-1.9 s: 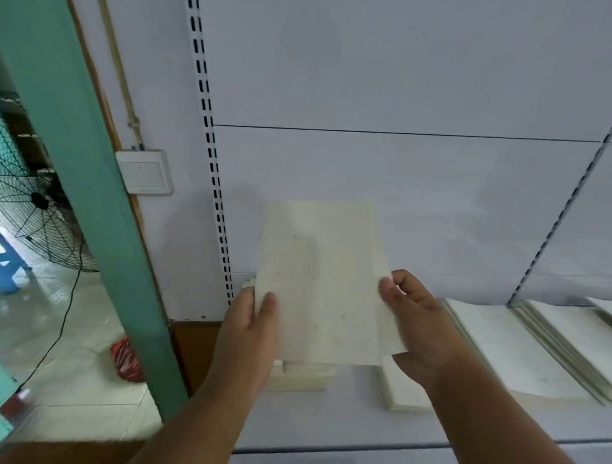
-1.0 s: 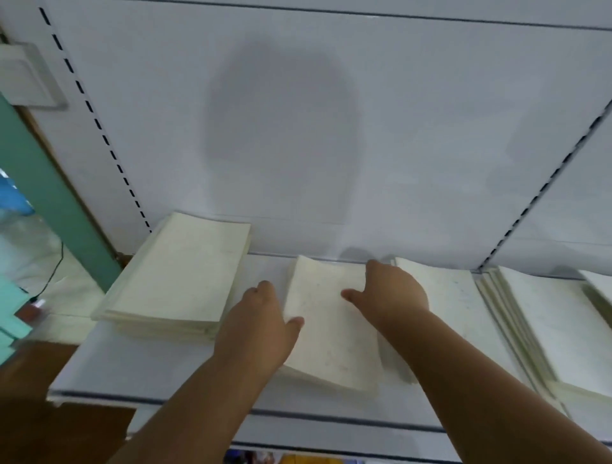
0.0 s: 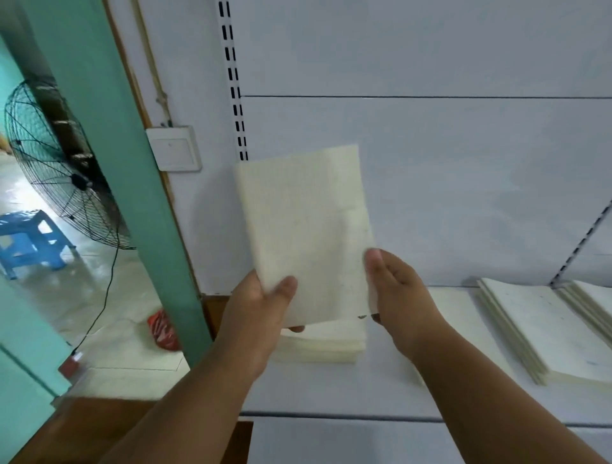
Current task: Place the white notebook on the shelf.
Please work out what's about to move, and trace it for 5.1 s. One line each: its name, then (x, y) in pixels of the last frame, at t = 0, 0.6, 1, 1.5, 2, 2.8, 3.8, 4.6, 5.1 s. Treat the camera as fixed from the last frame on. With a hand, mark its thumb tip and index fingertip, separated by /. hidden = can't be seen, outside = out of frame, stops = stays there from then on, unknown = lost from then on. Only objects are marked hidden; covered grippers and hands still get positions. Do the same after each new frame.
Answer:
white notebook with faint pattern: (306, 237) (287, 260) (376, 268) (611, 300) outside outside stops
white notebook with green constellations: hidden hidden hidden hidden hidden (322, 301) (322, 301) (274, 293) (342, 266)
left hand: (289, 273)/(286, 268) (257, 284)/(257, 278) (343, 277)/(341, 274) (601, 301)/(594, 302) outside (594, 297)/(591, 302) (323, 310)/(318, 316) (258, 328)/(249, 322) (301, 308)/(306, 309)
right hand: (370, 245)/(363, 279) (360, 288)/(370, 300) (438, 257)/(419, 286) outside outside (595, 274)/(604, 272) (352, 309)/(363, 316) (329, 323)/(360, 315) (419, 287)/(398, 302)

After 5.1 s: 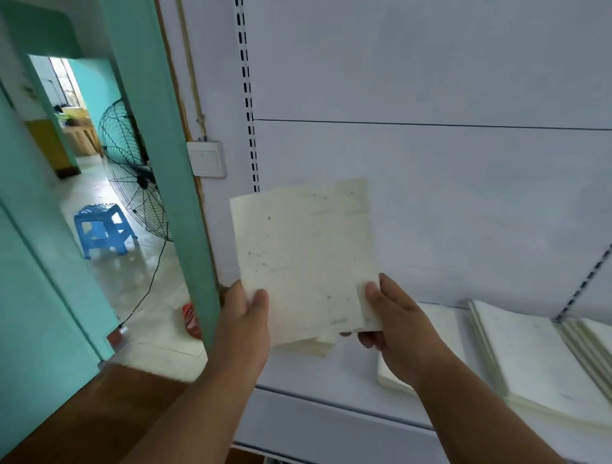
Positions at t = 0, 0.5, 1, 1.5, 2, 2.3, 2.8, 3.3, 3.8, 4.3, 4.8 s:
white notebook with green constellations: (306, 260) (495, 328) outside outside stops
white notebook with blue constellations: hidden hidden hidden (299, 294) (299, 294) (299, 294) (296, 272) (273, 261) (293, 261) (450, 303) (532, 361)
left hand: (263, 287)/(267, 289) (474, 331)/(471, 330) outside outside (353, 308)/(342, 315) (271, 290)/(264, 296) (268, 280)/(248, 269) (245, 279)/(238, 276) (268, 278)/(260, 279) (422, 314)/(417, 313) (529, 364)/(494, 358)
right hand: (368, 285)/(351, 297) (561, 316)/(547, 321) outside outside (366, 300)/(376, 329) (297, 298)/(326, 318) (313, 267)/(325, 281) (307, 318)/(334, 313) (348, 267)/(333, 274) (493, 288)/(504, 314) (565, 343)/(572, 334)

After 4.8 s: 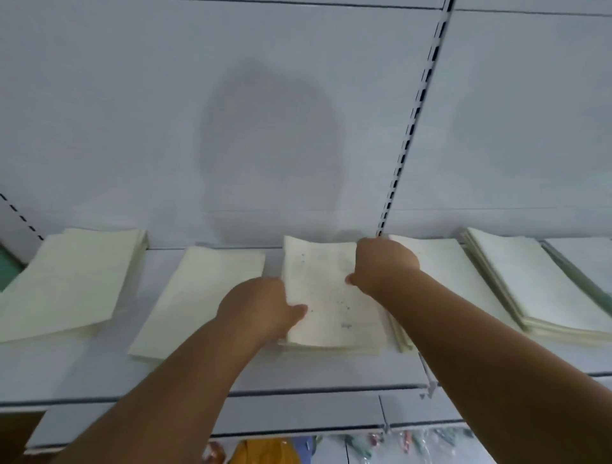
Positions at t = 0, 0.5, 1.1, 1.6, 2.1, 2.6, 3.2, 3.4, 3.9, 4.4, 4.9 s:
white notebook with pink specks: (67, 282) (67, 282) outside outside outside (185, 287) (189, 296) stops
white notebook with faint pattern: hidden hidden hidden hidden hidden (30, 277) (30, 277) (30, 277) outside outside outside
left hand: (306, 302)/(282, 301) (91, 277)/(71, 280) outside outside outside (146, 276)/(139, 286) (67, 273)/(39, 291) outside outside outside outside
right hand: (352, 270)/(362, 259) (113, 268)/(162, 291) outside (85, 278)/(114, 279) (6, 229)/outside (217, 256)/(236, 265) (89, 268)/(139, 289) (57, 262)/(117, 283) (5, 213)/(15, 230) (83, 286)/(106, 288) outside/(3, 240)

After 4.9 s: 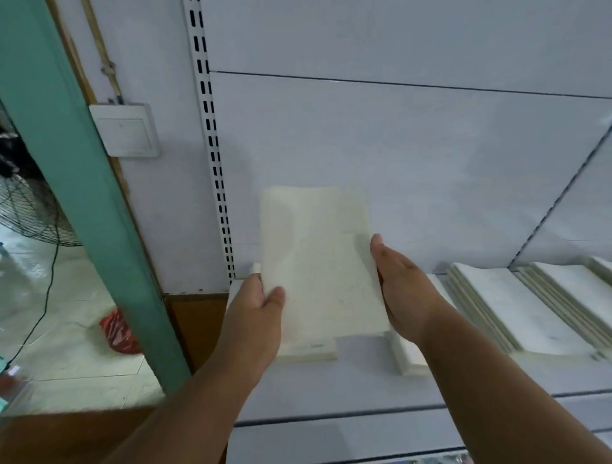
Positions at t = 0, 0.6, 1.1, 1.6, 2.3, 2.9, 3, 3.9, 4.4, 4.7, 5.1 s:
white notebook with faint pattern: (320, 263) (558, 275) outside outside stops
white notebook with green constellations: hidden hidden hidden hidden (299, 301) (299, 301) (299, 301) (300, 283) (297, 276) (318, 265) (413, 255)
left hand: (277, 284)/(284, 284) (553, 282)/(552, 295) outside outside (376, 290)/(367, 311) (304, 301)/(292, 319) (302, 304)/(291, 321) (260, 288)/(244, 284) (267, 286)/(276, 283) (292, 284)/(288, 251) (388, 281)/(335, 215)
right hand: (367, 235)/(345, 267) outside outside outside (370, 286)/(399, 306) (319, 309)/(329, 305) (320, 306)/(332, 304) (323, 272)/(333, 279) (334, 269)/(326, 275) (339, 247)/(337, 258) (461, 251)/(450, 252)

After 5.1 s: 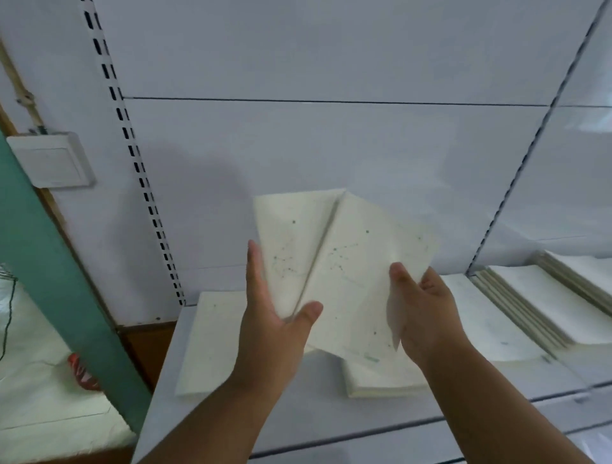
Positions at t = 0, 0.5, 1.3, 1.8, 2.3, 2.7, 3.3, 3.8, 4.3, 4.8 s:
white notebook with green constellations: (344, 273) (533, 287) (557, 300) (551, 294) stops
white notebook with blue constellations: (210, 340) (210, 340) (210, 340) (210, 340) (210, 340) (210, 340) (248, 304) (221, 287) (302, 272) (470, 296)
left hand: (318, 302)/(254, 238) (499, 302)/(478, 270) (547, 309)/(508, 291) (535, 295)/(505, 279) (270, 334)/(267, 316) (190, 360)/(194, 344) (211, 335)/(197, 323) (176, 347)/(183, 340) (273, 316)/(271, 302) (459, 308)/(437, 309)
right hand: (396, 264)/(386, 266) (543, 271)/(537, 281) (557, 280)/(556, 280) (531, 268)/(538, 262) (283, 303)/(314, 325) (247, 361)/(280, 336) (271, 281)/(292, 302) (280, 340)/(288, 340) (364, 263)/(335, 291) (493, 289)/(493, 293)

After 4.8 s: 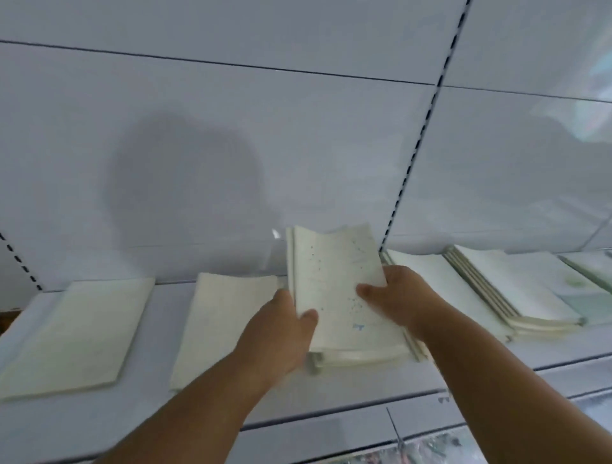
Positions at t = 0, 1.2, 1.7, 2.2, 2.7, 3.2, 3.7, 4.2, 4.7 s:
white notebook with blue constellations: (339, 290) (357, 299) stops
white notebook with pink specks: (81, 335) (81, 335) (93, 333) (38, 312) (16, 331) outside (196, 309) (237, 325) (213, 329)
left hand: (310, 303)/(295, 303) (3, 331)/outside outside/(5, 326) outside outside outside (160, 330)/(162, 291) (216, 317)/(209, 320) (198, 319)/(192, 318)
right hand: (357, 283)/(363, 287) (66, 332)/(125, 333) (125, 326)/(140, 322) (104, 297)/(133, 321) (89, 332)/(117, 328) (55, 266)/(52, 279) (220, 281)/(238, 296) (243, 311)/(279, 312) (214, 297)/(258, 295)

